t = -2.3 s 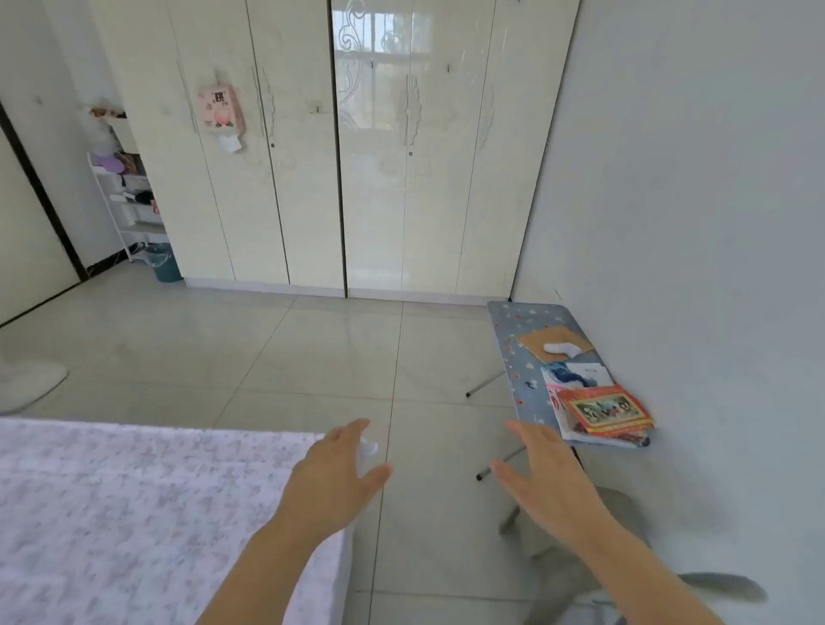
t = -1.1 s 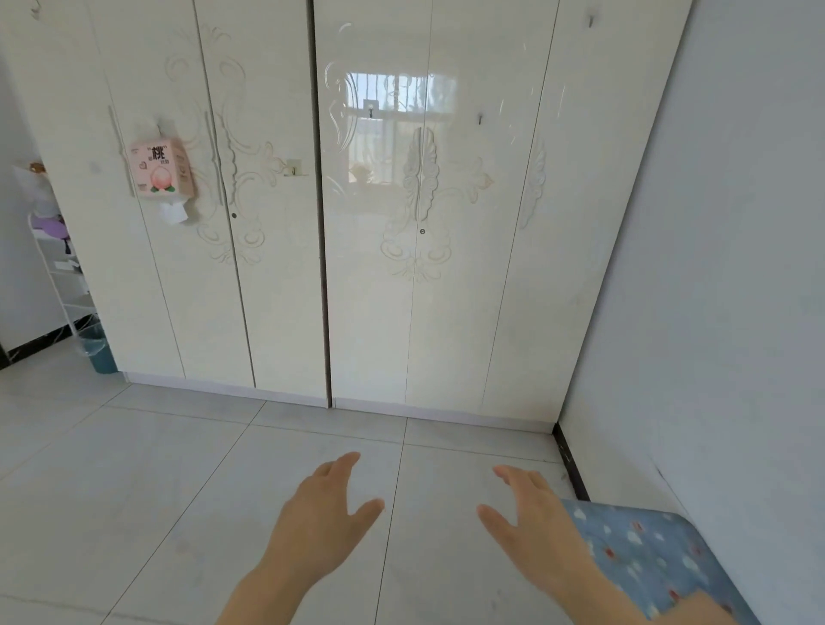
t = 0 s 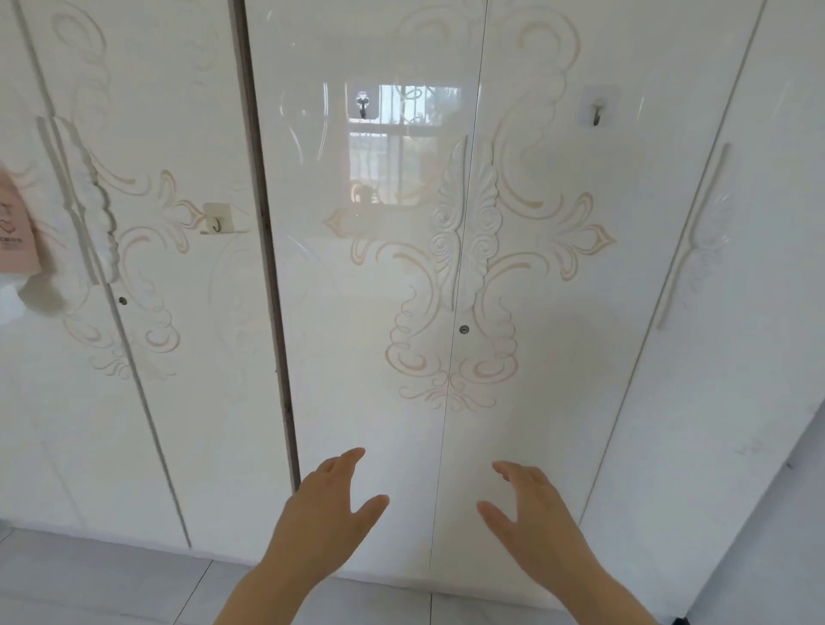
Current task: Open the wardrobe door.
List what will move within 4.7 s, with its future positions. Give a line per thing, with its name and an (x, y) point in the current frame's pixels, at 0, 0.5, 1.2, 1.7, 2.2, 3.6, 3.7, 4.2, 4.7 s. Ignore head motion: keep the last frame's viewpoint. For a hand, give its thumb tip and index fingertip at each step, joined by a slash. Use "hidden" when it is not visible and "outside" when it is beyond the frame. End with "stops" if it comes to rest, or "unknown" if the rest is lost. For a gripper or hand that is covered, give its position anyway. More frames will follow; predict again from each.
white wardrobe door with keyhole: (567, 245) (567, 245) (567, 199) (543, 203) (549, 203) (824, 172) outside outside outside
left hand: (385, 484)/(363, 434) (406, 300)/(404, 274) (454, 223)/(456, 195) (452, 222)/(456, 196) (464, 202)/(471, 178) (780, 256)/(760, 183) (791, 258)/(769, 187) (822, 267)/(793, 191) (701, 262)/(688, 214)
right hand: (480, 492)/(491, 451) (449, 320)/(464, 297) (469, 217)/(495, 190) (490, 199)/(480, 190) (509, 204)/(507, 200) (824, 204)/outside outside outside (764, 245)/(761, 211)

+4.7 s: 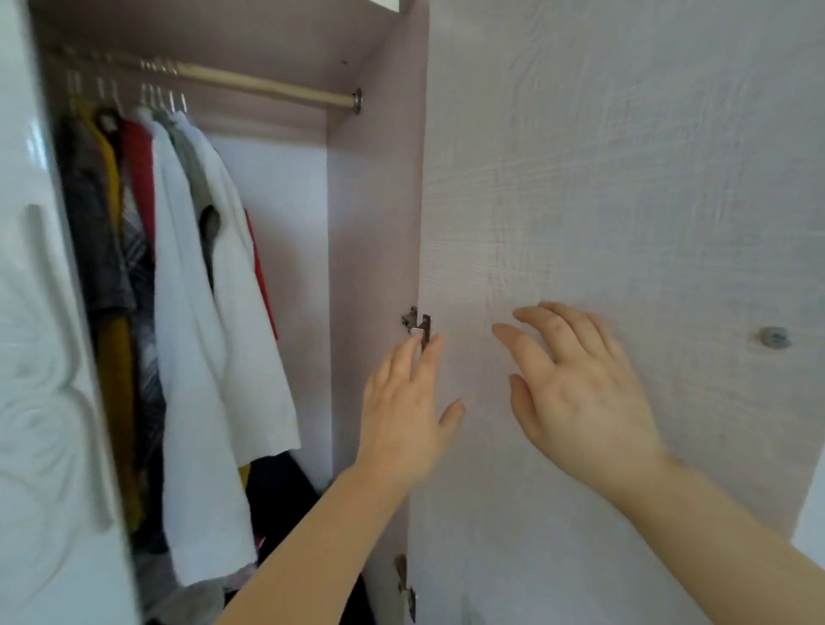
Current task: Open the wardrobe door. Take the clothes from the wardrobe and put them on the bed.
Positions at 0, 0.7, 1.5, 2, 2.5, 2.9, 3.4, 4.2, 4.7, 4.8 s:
glossy white wardrobe door with ornate handle: (45, 374) (45, 374) outside outside hidden hidden hidden hidden hidden hidden
dark gray knit T-shirt on hanger: (88, 219) (88, 219) (88, 219) (88, 219) (88, 219) (88, 219) (88, 219) (88, 219) (88, 219) (52, 257)
left hand: (465, 391)/(435, 324) (58, 408)/outside outside outside unknown
right hand: (529, 373)/(515, 327) (152, 424)/(138, 376) (15, 358)/(6, 288) outside unknown

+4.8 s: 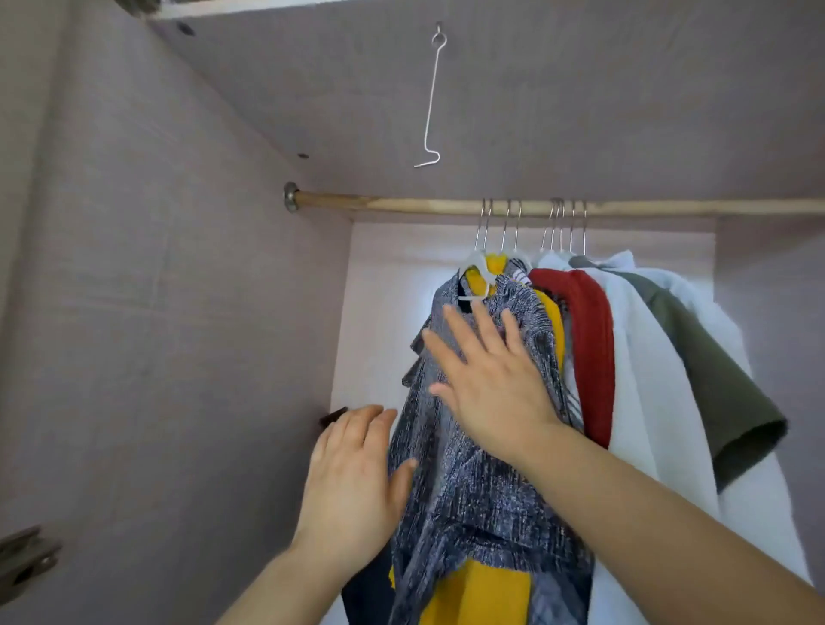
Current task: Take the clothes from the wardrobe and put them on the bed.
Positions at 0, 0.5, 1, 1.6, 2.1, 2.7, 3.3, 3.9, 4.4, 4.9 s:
dark gray knit T-shirt on hanger: (477, 470) (490, 400) (475, 386) (436, 428) outside hidden hidden hidden hidden hidden
left hand: (405, 475)/(387, 425) (446, 367)/(434, 328) (444, 284)/(434, 250) (376, 325)/(370, 298) outside unknown
right hand: (425, 375)/(423, 315) (540, 322)/(554, 288) (502, 266)/(507, 251) (455, 303)/(453, 282) (309, 600)/(301, 541) unknown

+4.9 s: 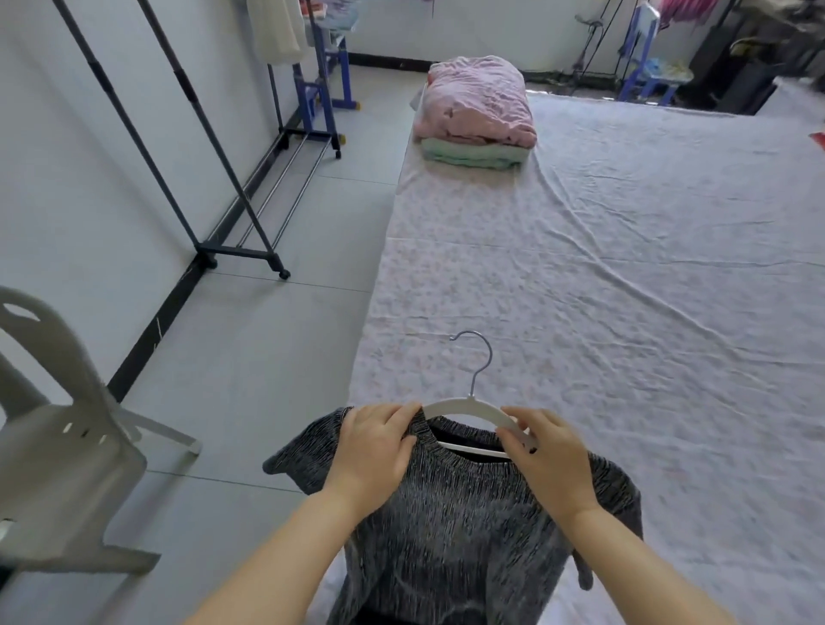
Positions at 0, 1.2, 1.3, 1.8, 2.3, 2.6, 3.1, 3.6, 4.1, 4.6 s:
dark gray knit T-shirt on hanger: (458, 528) (453, 477) (456, 471) (456, 451) stops
left hand: (412, 429)/(419, 396) (473, 382)/(471, 349) (487, 388)/(488, 353) (695, 603)/(742, 539) unknown
right hand: (499, 430)/(499, 411) (524, 411)/(531, 383) (540, 419)/(551, 387) outside unknown

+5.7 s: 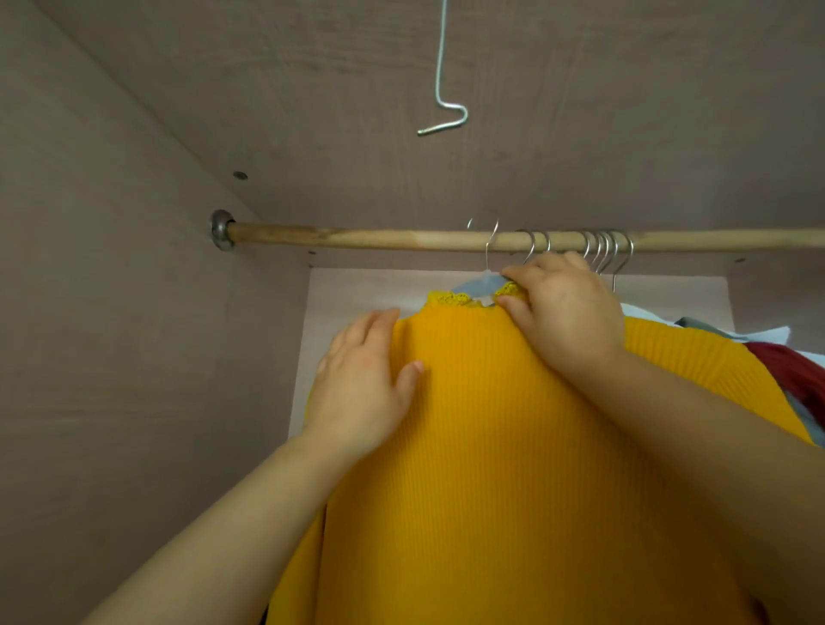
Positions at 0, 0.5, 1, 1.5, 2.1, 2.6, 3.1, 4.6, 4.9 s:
yellow ribbed sweater on hanger: (516, 477) (368, 601) outside outside hidden hidden hidden hidden hidden
left hand: (418, 355)/(393, 298) (228, 485)/(210, 408) outside unknown
right hand: (498, 288)/(500, 259) (349, 387)/(354, 348) outside/(267, 581) outside unknown

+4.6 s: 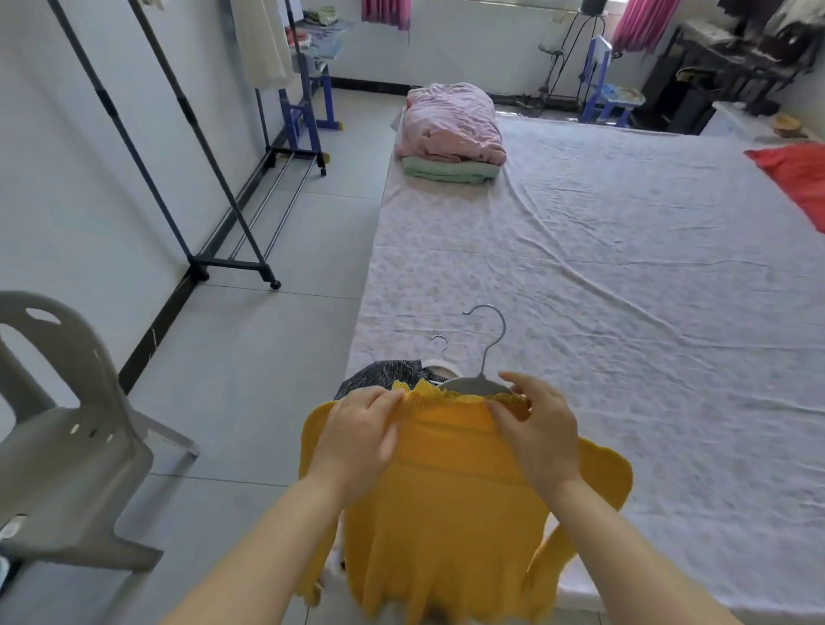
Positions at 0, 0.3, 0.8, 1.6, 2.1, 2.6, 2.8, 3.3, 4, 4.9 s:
yellow ribbed sweater on hanger: (451, 496) (451, 411) (451, 414) (449, 450) hidden hidden hidden hidden hidden hidden
left hand: (396, 419)/(401, 384) (407, 364)/(406, 335) (418, 363)/(412, 341) (569, 527)/(605, 496) unknown
right hand: (486, 401)/(496, 375) (471, 341)/(476, 327) (474, 379)/(478, 366) outside unknown

